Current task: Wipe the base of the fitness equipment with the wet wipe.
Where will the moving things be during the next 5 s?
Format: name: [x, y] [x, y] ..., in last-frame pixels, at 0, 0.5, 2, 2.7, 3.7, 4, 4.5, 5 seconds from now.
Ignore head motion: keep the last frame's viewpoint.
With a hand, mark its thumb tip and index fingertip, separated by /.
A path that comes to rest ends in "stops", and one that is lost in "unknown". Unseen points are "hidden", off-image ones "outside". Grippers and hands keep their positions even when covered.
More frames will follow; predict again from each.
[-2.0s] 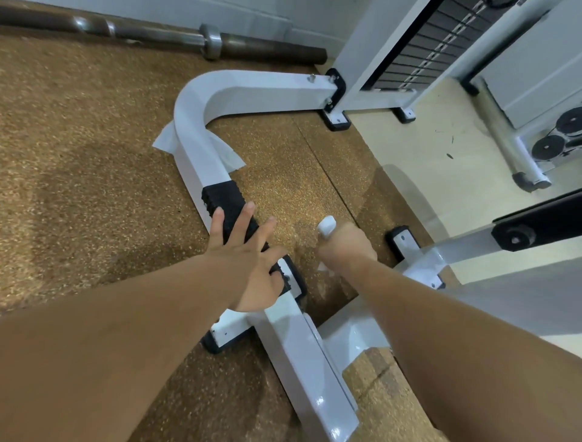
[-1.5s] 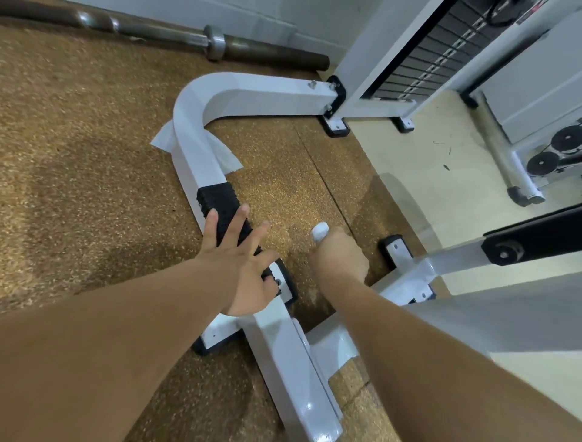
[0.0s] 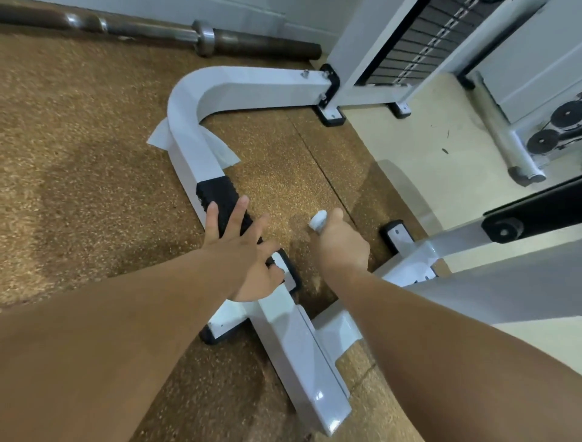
small white wet wipe: [318, 221] [352, 243] hidden [318, 217] [366, 207] [315, 235] [317, 215] [344, 209]
left hand: [276, 263]/[278, 242] [273, 267]/[279, 238] [268, 273]/[277, 232] [267, 275]/[277, 233] [276, 242]/[274, 229] [269, 253]/[275, 229] [264, 264]/[275, 231] [260, 261]/[276, 232]
right hand: [319, 230]/[330, 226] [377, 235]/[380, 222] [338, 253]/[337, 243] [329, 244]/[322, 218] [385, 200]/[384, 199] [322, 264]/[335, 223] [317, 274]/[310, 240] [348, 211]/[358, 219]

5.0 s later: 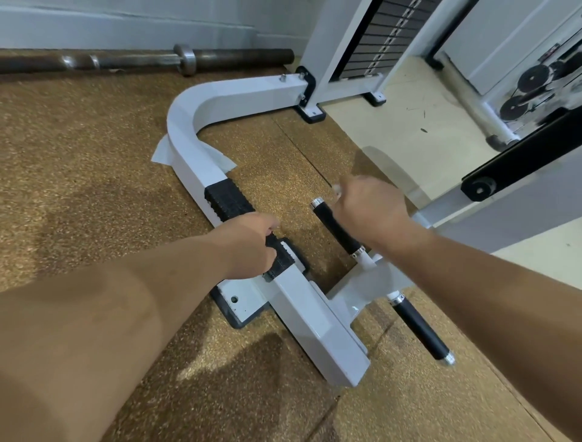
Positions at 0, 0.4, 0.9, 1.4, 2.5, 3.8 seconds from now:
small white wet wipe: [336, 190] [302, 212] hidden hidden [328, 213] [365, 245]
left hand: [272, 245]/[281, 220] [268, 252]/[278, 230] [270, 245]/[277, 230] [267, 248]/[275, 234] [325, 222]/[327, 210] [348, 243]/[352, 240]
right hand: [340, 191]/[350, 197] [317, 221]/[322, 197] [359, 247]/[360, 247] [350, 256]/[343, 216] [292, 264]/[306, 295] [302, 261]/[292, 279]

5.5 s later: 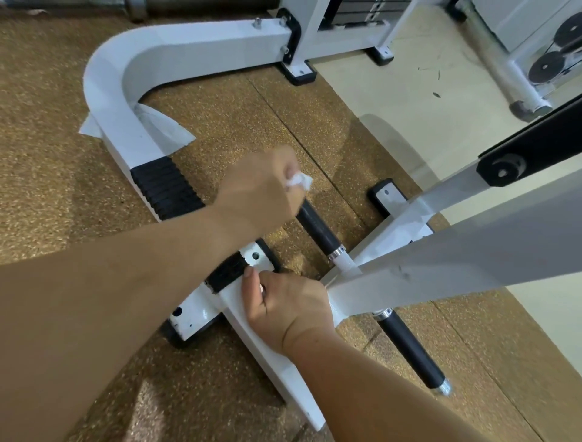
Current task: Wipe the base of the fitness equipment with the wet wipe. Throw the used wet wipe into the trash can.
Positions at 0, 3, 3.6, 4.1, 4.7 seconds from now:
small white wet wipe: [299, 181] hidden [223, 225] outside hidden
left hand: [292, 181]/[290, 179] [237, 175]/[247, 181] [203, 209]/[225, 202] outside unknown
right hand: [244, 268]/[263, 308] [245, 269]/[264, 307] [257, 251]/[261, 270] outside unknown

